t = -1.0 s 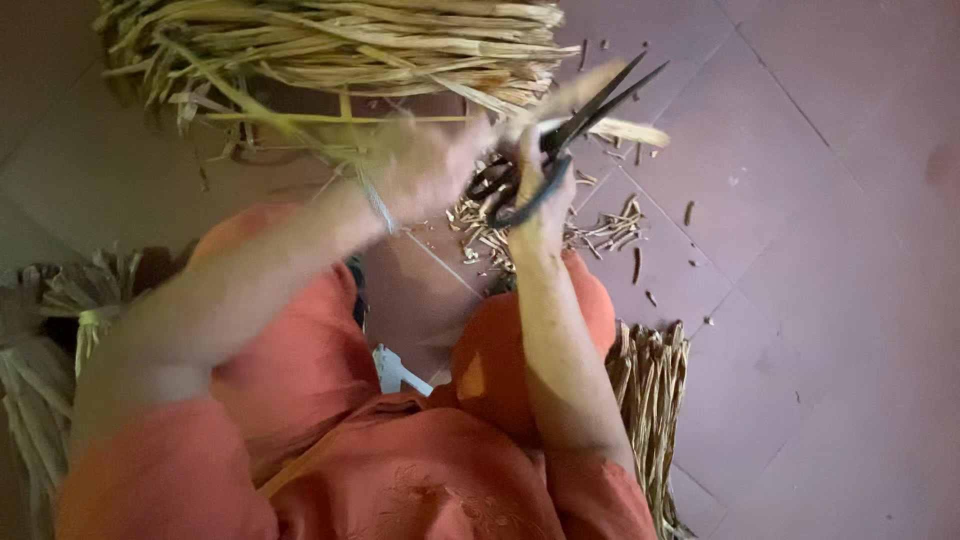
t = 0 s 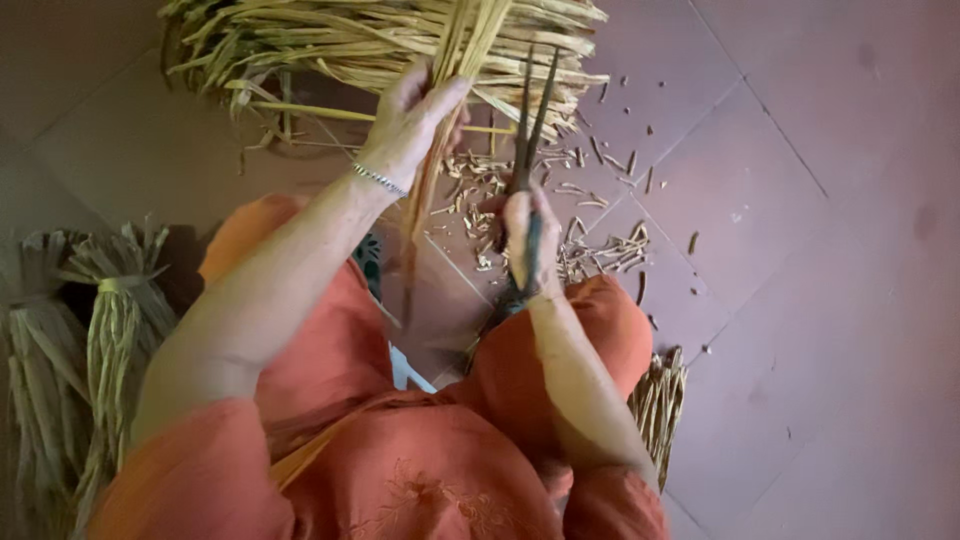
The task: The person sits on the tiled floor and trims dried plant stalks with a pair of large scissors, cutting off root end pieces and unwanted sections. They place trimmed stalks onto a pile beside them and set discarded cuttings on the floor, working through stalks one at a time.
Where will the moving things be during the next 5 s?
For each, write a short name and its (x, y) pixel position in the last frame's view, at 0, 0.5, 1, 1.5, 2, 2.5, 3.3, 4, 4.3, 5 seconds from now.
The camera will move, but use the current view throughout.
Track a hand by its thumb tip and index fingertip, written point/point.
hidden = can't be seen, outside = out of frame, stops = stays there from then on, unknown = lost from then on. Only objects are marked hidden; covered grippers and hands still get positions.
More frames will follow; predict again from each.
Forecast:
large black scissors: (523, 172) (557, 182) (575, 202) (547, 189) (551, 191) (548, 189) (607, 211) (630, 203) (631, 202) (598, 182)
small bunch of dried stalks: (447, 98) (442, 146) (439, 145) (473, 152) (470, 152) (473, 152) (408, 62) (448, 72) (472, 53) (488, 198)
left hand: (461, 88)/(460, 90) (479, 151)/(472, 143) (475, 153)/(470, 146) (489, 146)/(488, 127) (479, 154)/(482, 146) (479, 154)/(479, 148) (437, 62)/(422, 66) (458, 75)/(466, 49) (471, 57)/(480, 35) (496, 219)/(494, 190)
right hand: (524, 186)/(501, 174) (556, 201)/(553, 174) (577, 210)/(551, 207) (549, 215)/(545, 184) (547, 216)/(551, 192) (553, 213)/(532, 201) (652, 203)/(587, 196) (666, 203)/(597, 192) (634, 191)/(600, 187) (544, 187)/(574, 157)

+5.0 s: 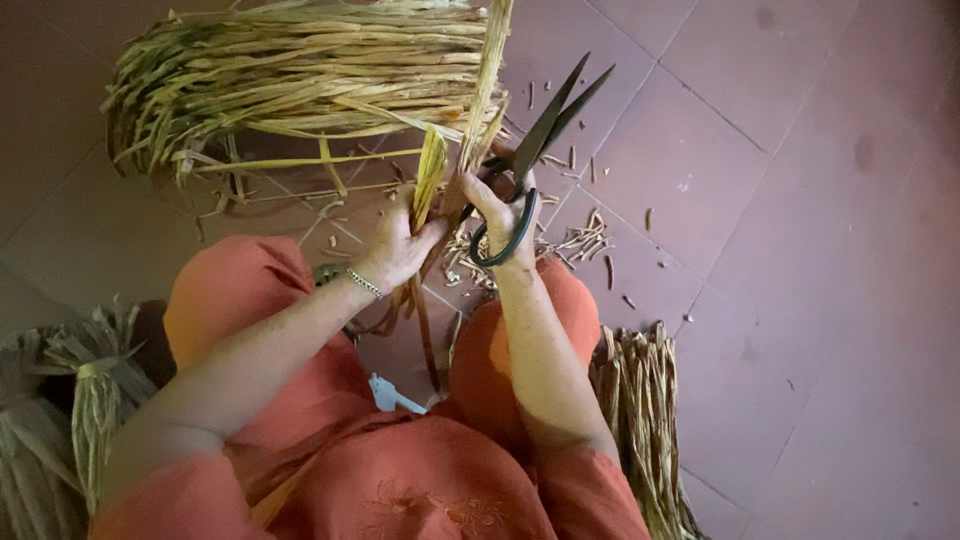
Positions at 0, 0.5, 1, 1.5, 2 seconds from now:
large black scissors: (519, 165) (488, 173) (490, 175) (473, 182) (463, 185)
small bunch of dried stalks: (426, 202) (377, 155) (398, 191) (395, 185) (385, 182)
left hand: (441, 223)/(433, 196) (407, 138)/(413, 130) (419, 164)/(430, 171) (418, 165)/(415, 157) (415, 172)/(408, 158)
right hand: (471, 179)/(494, 149) (446, 205)/(463, 172) (438, 201)/(468, 161) (439, 206)/(459, 177) (458, 210)/(469, 175)

